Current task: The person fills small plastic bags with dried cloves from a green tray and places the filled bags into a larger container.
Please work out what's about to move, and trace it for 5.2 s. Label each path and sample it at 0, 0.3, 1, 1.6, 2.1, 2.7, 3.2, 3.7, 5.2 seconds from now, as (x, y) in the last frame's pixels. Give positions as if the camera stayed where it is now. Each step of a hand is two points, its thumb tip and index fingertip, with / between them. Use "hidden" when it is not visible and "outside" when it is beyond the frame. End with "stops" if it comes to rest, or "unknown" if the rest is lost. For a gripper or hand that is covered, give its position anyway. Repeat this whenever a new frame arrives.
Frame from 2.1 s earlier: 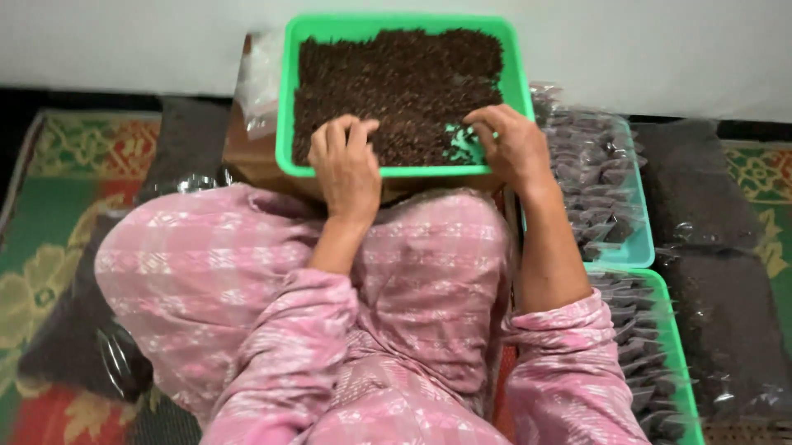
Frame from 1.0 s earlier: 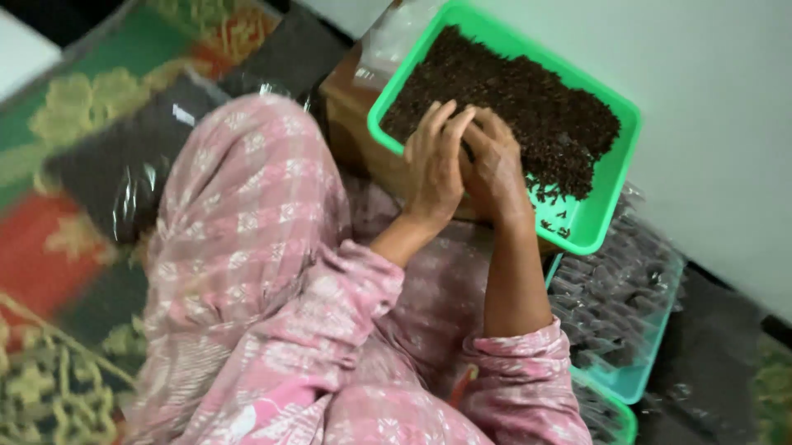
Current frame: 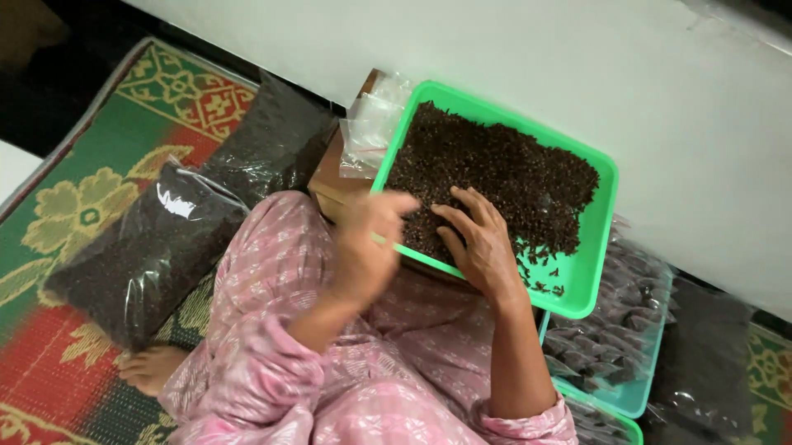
small clear zip bag with red seal: hidden (362, 147) (365, 137) (470, 200) (481, 222) (490, 223) (483, 215) (483, 213) (476, 215)
left hand: (392, 209)/(411, 202) (360, 163)/(364, 147) (365, 138)/(359, 135) (477, 205)/(458, 197) (493, 232)/(478, 221) (479, 231)/(477, 224) (484, 245)/(476, 158) (492, 217)/(483, 189) (495, 245)/(504, 201)
right hand: (442, 227)/(434, 206) (443, 223)/(434, 202) (442, 228)/(435, 205) (493, 222)/(509, 180) (498, 236)/(504, 219) (503, 234)/(511, 231) (493, 232)/(501, 227) (467, 227)/(487, 229) (496, 235)/(491, 241)

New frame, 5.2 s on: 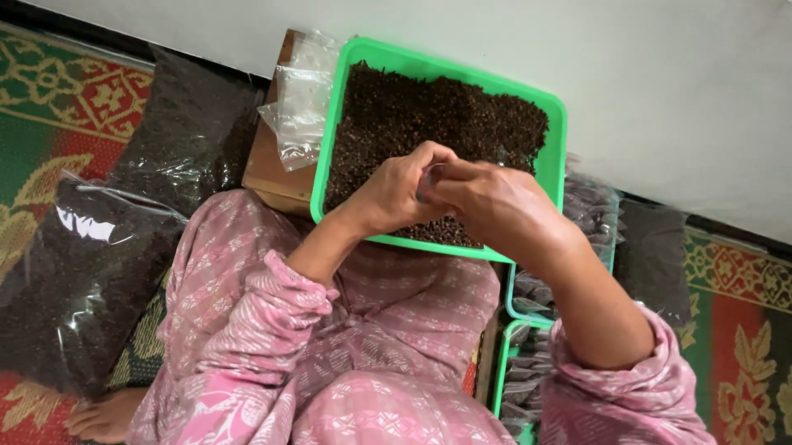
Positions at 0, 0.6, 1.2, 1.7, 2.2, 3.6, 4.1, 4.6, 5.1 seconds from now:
small clear zip bag with red seal: (429, 185) (477, 142) (450, 163) (419, 165) (408, 157) (415, 155) (398, 152) (399, 153) (413, 157)
left hand: (454, 212)/(456, 165) (448, 202)/(433, 151) (470, 226)/(434, 118) (450, 173)/(428, 162) (437, 164)/(410, 152) (426, 159)/(407, 151) (426, 152)/(397, 138) (427, 157)/(401, 147) (434, 168)/(407, 152)
right hand: (453, 204)/(449, 212) (505, 145)/(503, 149) (469, 166)/(464, 175) (437, 181)/(421, 184) (449, 235)/(463, 183) (446, 138)/(436, 112) (391, 197)/(397, 162) (432, 208)/(437, 183) (463, 170)/(457, 161)

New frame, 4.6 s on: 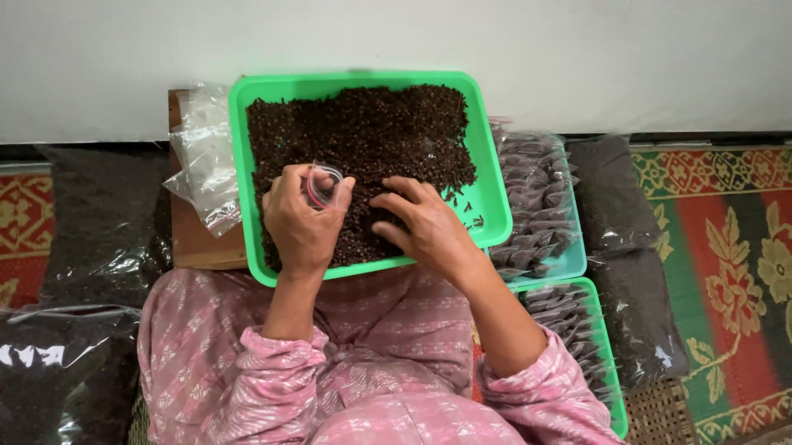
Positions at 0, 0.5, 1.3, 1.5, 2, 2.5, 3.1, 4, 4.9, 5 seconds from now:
small clear zip bag with red seal: (322, 187) (338, 185) (329, 186) (333, 186) (342, 181) (341, 186) stops
left hand: (352, 180)/(321, 180) (364, 188)/(331, 182) (362, 191)/(327, 176) (362, 193)/(328, 172) (365, 192)/(333, 184) (362, 195)/(329, 170) (359, 188)/(332, 184) stops
right hand: (375, 227)/(371, 202) (387, 186)/(378, 180) (376, 228)/(382, 182) (356, 240)/(352, 200) (351, 187)/(343, 174) (365, 226)/(359, 182) (376, 199)/(366, 183) (375, 235)/(368, 201) (366, 235)/(364, 202) (374, 228)/(367, 209)

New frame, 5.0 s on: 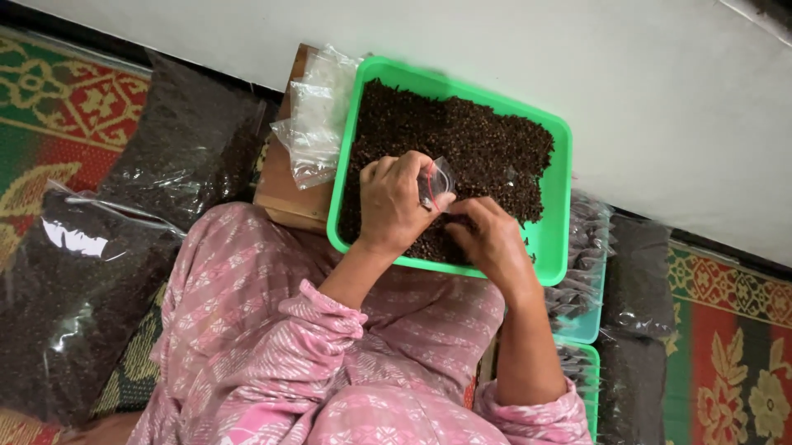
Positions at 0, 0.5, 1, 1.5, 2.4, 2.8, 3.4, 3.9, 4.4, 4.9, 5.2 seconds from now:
small clear zip bag with red seal: (436, 183) (435, 184) (451, 180) (504, 182) (517, 204) (522, 206) (649, 280) (582, 319) hidden hidden hidden
left hand: (445, 188)/(427, 174) (445, 181)/(426, 175) (466, 213)/(444, 152) (417, 191)/(450, 137) (509, 238)/(505, 212) (532, 215)/(518, 213) (495, 242)/(507, 230) (498, 240)/(513, 233) (485, 241)/(505, 239) (492, 240)/(500, 230) (299, 164)/(291, 160)
right hand: (445, 230)/(446, 211) (448, 187)/(444, 159) (467, 185)/(470, 186) (524, 181)/(528, 170) (551, 200)/(553, 195) (550, 199)/(551, 193) (665, 288)/(662, 290) (593, 323)/(589, 318) (588, 327)/(611, 314) (600, 275)/(606, 263) (570, 262)/(568, 248)

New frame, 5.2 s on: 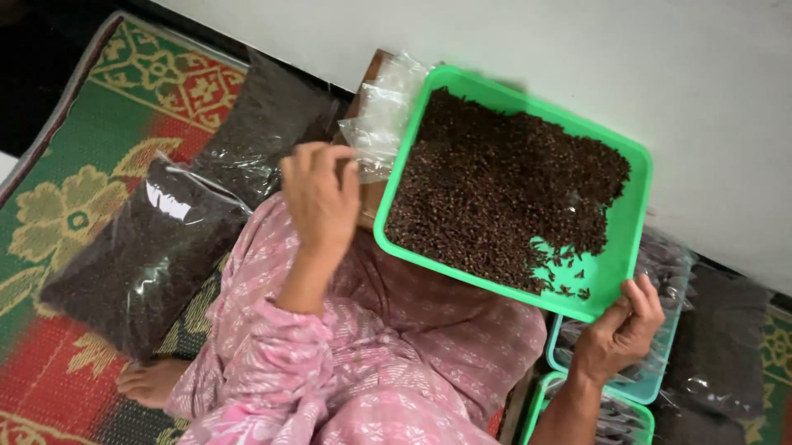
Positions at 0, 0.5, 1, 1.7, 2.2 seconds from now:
small clear zip bag with red seal: (370, 147) (359, 143) (473, 145) (539, 210) (529, 215)
left hand: (357, 158)/(351, 153) (365, 172)/(354, 174) (466, 188)/(442, 165) (540, 236)/(520, 248) (539, 231)/(501, 251)
right hand: (627, 300)/(626, 285) (622, 299)/(622, 281) (642, 289)/(648, 273) (556, 263)/(576, 223) (536, 255)/(545, 249)

